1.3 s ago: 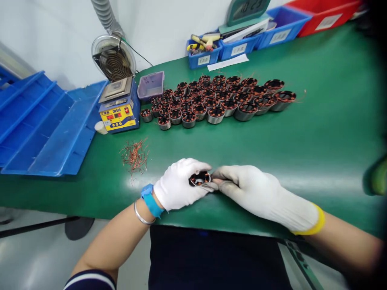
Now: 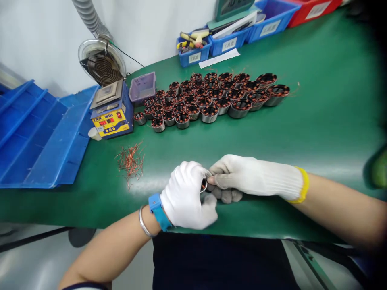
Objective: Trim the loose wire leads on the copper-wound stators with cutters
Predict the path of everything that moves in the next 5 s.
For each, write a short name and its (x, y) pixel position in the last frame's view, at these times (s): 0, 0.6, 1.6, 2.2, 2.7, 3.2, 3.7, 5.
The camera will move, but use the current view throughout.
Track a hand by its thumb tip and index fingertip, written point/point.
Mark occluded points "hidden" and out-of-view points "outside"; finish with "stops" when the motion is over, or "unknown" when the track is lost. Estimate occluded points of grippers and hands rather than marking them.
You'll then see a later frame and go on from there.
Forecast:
copper-wound stator: (203, 184) (202, 173) (201, 188) (197, 186) (184, 174) (185, 170) (182, 169) (172, 178)
green-handled cutters: (380, 168) (380, 168) (380, 168) (380, 168) (380, 168) (305, 158) (188, 212) (207, 189)
left hand: (206, 195)/(209, 180) (208, 189)/(200, 166) (212, 200)/(206, 177) (206, 192)/(199, 174) (193, 177)/(190, 168) (189, 169)/(189, 167) (186, 168)/(188, 171) (162, 143)/(166, 146)
right hand: (202, 190)/(215, 194) (211, 185)/(226, 197) (209, 195)/(231, 207) (235, 178)/(229, 179) unknown

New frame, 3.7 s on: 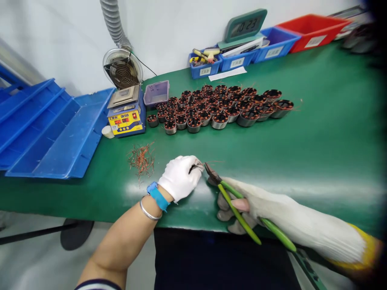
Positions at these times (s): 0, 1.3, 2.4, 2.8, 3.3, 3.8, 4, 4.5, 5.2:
copper-wound stator: (194, 168) (186, 175) hidden hidden hidden hidden hidden hidden hidden
copper-wound stator: (220, 120) (220, 120) (210, 155) (197, 185) (198, 186) (197, 185) (200, 187) (201, 189) (202, 191)
green-handled cutters: (225, 188) (224, 183) (264, 170) (287, 155) stops
left hand: (198, 167)/(200, 171) (179, 141)/(180, 146) (215, 161)/(211, 157) (213, 194)/(187, 155) (211, 195)/(188, 154) (209, 195)/(191, 154) (210, 197)/(196, 156) (207, 201)/(205, 173) (208, 205)/(207, 180)
right hand: (225, 199)/(210, 184) (219, 191)/(218, 172) (270, 191)/(257, 178) (206, 179)/(205, 181) (205, 172)/(206, 176) (205, 174)/(204, 179) (222, 182)/(224, 189) (212, 182)/(218, 194) (223, 198)/(215, 178)

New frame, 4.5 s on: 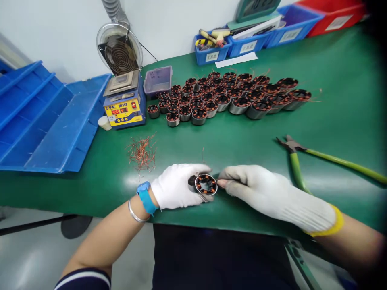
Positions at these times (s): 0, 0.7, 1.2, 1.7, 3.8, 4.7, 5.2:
copper-wound stator: (205, 185) (206, 188) (211, 192) (217, 193) (223, 241) (197, 185) (197, 181)
green-handled cutters: (298, 150) (298, 150) (298, 150) (298, 150) (298, 150) (298, 150) (276, 170)
left hand: (212, 199)/(210, 169) (213, 202)/(212, 177) (216, 195)/(221, 189) (215, 195)/(218, 192) (221, 195)/(222, 203) (205, 188)/(204, 179) (199, 178)/(199, 182)
right hand: (217, 178)/(223, 191) (229, 195)/(220, 175) (232, 193)/(228, 197) (228, 198)/(228, 200) (226, 217)/(242, 236) unknown

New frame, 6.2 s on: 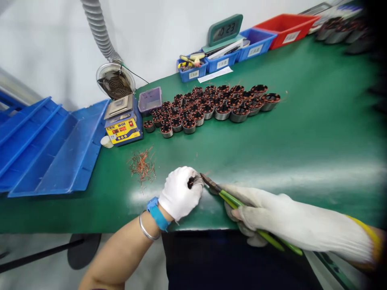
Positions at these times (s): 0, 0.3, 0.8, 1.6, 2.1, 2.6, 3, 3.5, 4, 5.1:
copper-wound stator: (192, 183) (187, 185) (217, 162) hidden hidden hidden hidden hidden hidden hidden
copper-wound stator: (166, 130) (166, 130) (167, 132) (197, 185) (195, 186) (193, 185) (192, 185) (195, 188) (197, 186) (201, 189)
green-handled cutters: (224, 194) (222, 182) (257, 160) stops
left hand: (200, 182)/(197, 184) (169, 158)/(169, 154) (172, 141)/(164, 131) (194, 198)/(196, 185) (208, 189)/(184, 155) (205, 196)/(180, 150) (205, 199)/(183, 152) (205, 202)/(195, 157) (209, 195)/(204, 175) (204, 193)/(206, 187)
right hand: (230, 213)/(212, 203) (232, 197)/(225, 178) (215, 164)/(216, 159) (236, 201)/(230, 177) (201, 176)/(201, 177) (197, 172)/(199, 175) (194, 175)/(194, 173) (211, 183)/(212, 167) (215, 186)/(212, 192) (209, 183)/(222, 197)

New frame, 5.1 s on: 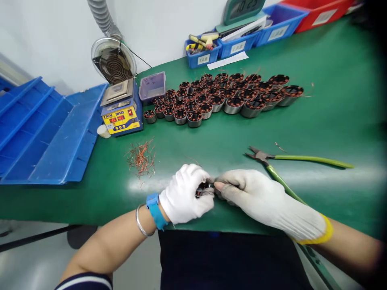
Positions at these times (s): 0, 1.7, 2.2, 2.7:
copper-wound stator: (204, 189) (214, 213) (210, 198) (209, 210)
left hand: (206, 193)/(209, 186) (196, 191)/(204, 205) (216, 216)/(210, 187) (224, 212)/(215, 199)
right hand: (212, 182)/(225, 197) (230, 215)/(239, 236) (221, 212)/(231, 230) (224, 213)/(232, 231)

